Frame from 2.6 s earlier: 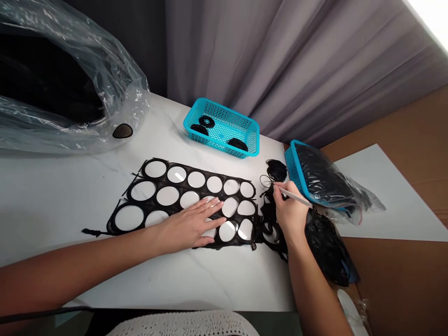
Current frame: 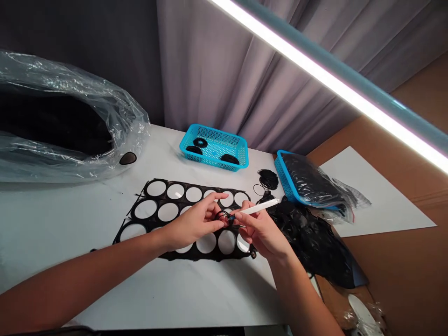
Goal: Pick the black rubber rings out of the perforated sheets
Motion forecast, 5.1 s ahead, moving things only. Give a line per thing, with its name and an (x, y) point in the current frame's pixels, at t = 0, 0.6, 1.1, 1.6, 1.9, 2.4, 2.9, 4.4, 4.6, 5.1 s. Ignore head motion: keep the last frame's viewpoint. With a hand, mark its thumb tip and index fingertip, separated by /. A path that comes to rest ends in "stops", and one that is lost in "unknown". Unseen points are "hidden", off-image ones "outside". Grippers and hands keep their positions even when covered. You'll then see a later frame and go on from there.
slim silver craft knife: (258, 207) (261, 206) (265, 206) (265, 209) (263, 208) (252, 208) (258, 202) (227, 213) (227, 216) (226, 225)
bunch of black rubber rings: (223, 218) (227, 212) (229, 211) (231, 211) (229, 210) (226, 203) hidden (189, 228) stops
left hand: (227, 224)/(230, 197) (226, 203)/(227, 195) (227, 202)/(229, 195) (225, 203)/(231, 197) (224, 198)/(229, 196) (213, 193)/(216, 178) (194, 193)/(204, 187) (191, 241)/(206, 232) (191, 243)/(205, 230) (191, 242)/(203, 229)
right hand: (236, 213)/(245, 220) (246, 208)/(252, 214) (248, 212)/(253, 218) (248, 218)/(252, 221) (248, 217)/(251, 222) (242, 212)/(245, 214) (233, 204)/(237, 211) (208, 221)/(211, 226) (208, 222)/(211, 228) (209, 226)/(208, 230)

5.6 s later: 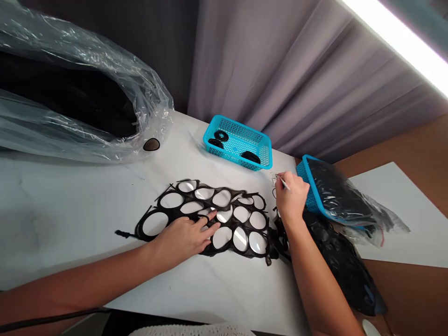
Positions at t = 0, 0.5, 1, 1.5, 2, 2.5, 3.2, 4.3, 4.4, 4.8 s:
black perforated rubber sheet: (209, 214) (208, 219) (207, 220) (209, 215) (207, 217) (207, 217) (217, 225) (217, 222) (218, 227) (218, 236)
slim silver craft knife: (283, 183) (254, 252) (246, 263) (284, 219) (231, 247) (222, 280) (282, 228) (279, 272) (297, 276) (288, 219)
bunch of black rubber rings: (203, 220) (197, 240) (196, 241) (195, 239) (182, 246) (182, 247) (183, 235) (140, 210) (132, 218) (162, 191)
left hand: (207, 237)/(217, 225) (199, 265)/(215, 251) (197, 265)/(214, 253) (198, 266)/(214, 253) (187, 270)/(199, 257) (187, 271)/(198, 259) (197, 239)/(205, 222) (149, 232)/(145, 240) (141, 243)/(137, 250) (178, 198)/(182, 193)
right hand: (277, 179)/(274, 182) (227, 248)/(231, 257) (225, 254)/(222, 258) (264, 213)/(261, 215) (208, 251)/(208, 254) (206, 256)/(203, 265) (250, 238)/(255, 244) (264, 246)/(262, 247) (272, 253)/(272, 254) (255, 225)/(258, 233)

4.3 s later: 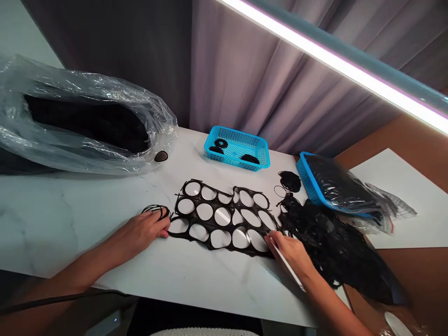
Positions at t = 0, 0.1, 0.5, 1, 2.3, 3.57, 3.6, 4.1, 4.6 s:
black perforated rubber sheet: (223, 219) (224, 224) (224, 229) (227, 224) (226, 228) stops
slim silver craft knife: (286, 263) (304, 266) (285, 208) (246, 229) (246, 203) (248, 199) (255, 187) (231, 200) (230, 205)
bunch of black rubber rings: (155, 212) (149, 219) (173, 192) (197, 227) (205, 214) (204, 214) (204, 214) (191, 210) (192, 211)
left hand: (163, 230)/(161, 238) (158, 240)/(155, 247) (186, 197)/(189, 194) (206, 247)/(218, 232) (214, 230)/(220, 212) (214, 230)/(219, 212) (213, 230)/(219, 212) (201, 229)/(205, 211) (200, 229)/(206, 211)
right hand: (269, 239)/(268, 241) (278, 245)/(279, 248) (256, 217)/(260, 225) (227, 228)/(232, 233) (227, 207)/(233, 210) (244, 191)/(239, 191) (250, 183)/(247, 184) (214, 206)/(219, 208) (212, 208)/(217, 211)

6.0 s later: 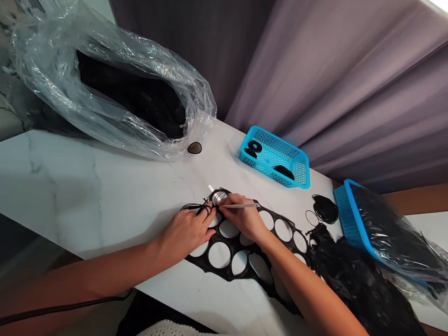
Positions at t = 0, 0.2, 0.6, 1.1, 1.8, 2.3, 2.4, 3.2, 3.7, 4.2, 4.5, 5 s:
black perforated rubber sheet: (245, 243) (245, 242) (246, 244) (254, 239) (251, 241) (257, 244) (255, 244) (255, 245) (254, 245) (254, 245) (247, 244) (258, 255)
slim silver craft knife: (238, 205) (231, 221) (287, 184) (256, 240) (270, 224) (236, 223) (235, 224) (233, 232) (236, 230) (222, 258) (289, 195) (266, 228)
bunch of black rubber rings: (198, 208) (199, 208) (192, 200) (202, 233) (201, 233) (184, 232) (184, 232) (184, 234) (184, 234) (184, 234) (183, 232) (215, 240)
left hand: (211, 227)/(214, 210) (211, 227)/(213, 212) (208, 221)/(213, 207) (211, 256)/(223, 240) (212, 253)/(223, 240) (199, 248)/(204, 232) (199, 249)/(204, 231) (197, 249)/(204, 232) (197, 249)/(204, 232) (197, 250)/(204, 234) (196, 246)/(204, 232) (227, 247)/(231, 215)
right hand: (222, 208)/(225, 212) (221, 210)/(218, 212) (266, 182)/(268, 187) (233, 238)/(237, 246) (260, 210)/(257, 213) (215, 227)/(220, 232) (212, 230)/(215, 234) (212, 230)/(214, 237) (212, 230)/(214, 237) (211, 233)/(209, 241) (268, 187)/(267, 192) (234, 241)/(244, 243)

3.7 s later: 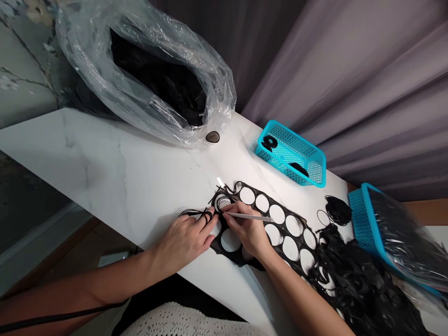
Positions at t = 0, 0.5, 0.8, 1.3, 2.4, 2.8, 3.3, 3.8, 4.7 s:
black perforated rubber sheet: (266, 231) (266, 232) (259, 231) (275, 238) (265, 231) (267, 237) (263, 243) (261, 242) (288, 230)
slim silver craft knife: (249, 217) (233, 241) (306, 187) (284, 214) (262, 250) (261, 226) (242, 240) (228, 257) (313, 270)
bunch of black rubber rings: (198, 216) (198, 216) (198, 213) (232, 221) (201, 236) (183, 235) (184, 237) (185, 236) (262, 245)
left hand: (210, 230)/(217, 216) (210, 231)/(217, 217) (209, 227)/(217, 215) (244, 227)/(248, 200) (212, 261)/(223, 247) (199, 257)/(212, 238) (197, 258)/(207, 241) (196, 257)/(206, 242) (280, 268)/(280, 243)
right hand: (225, 214)/(227, 221) (224, 217)/(221, 224) (285, 179)/(282, 183) (252, 222)/(261, 226) (258, 228)/(253, 230) (236, 229)/(236, 232) (217, 239)/(215, 241) (214, 245)/(211, 251) (277, 264)/(273, 266)

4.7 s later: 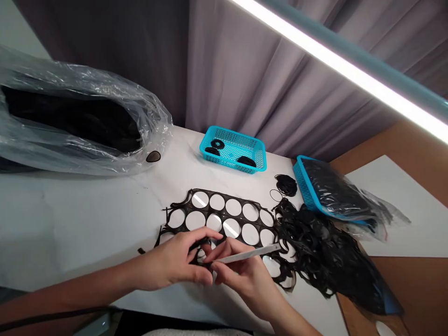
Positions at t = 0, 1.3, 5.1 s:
slim silver craft knife: (245, 255) (390, 272) hidden
bunch of black rubber rings: (201, 250) hidden (220, 157)
right hand: (213, 263)/(213, 266) (365, 242)/(361, 251) (382, 327)/outside

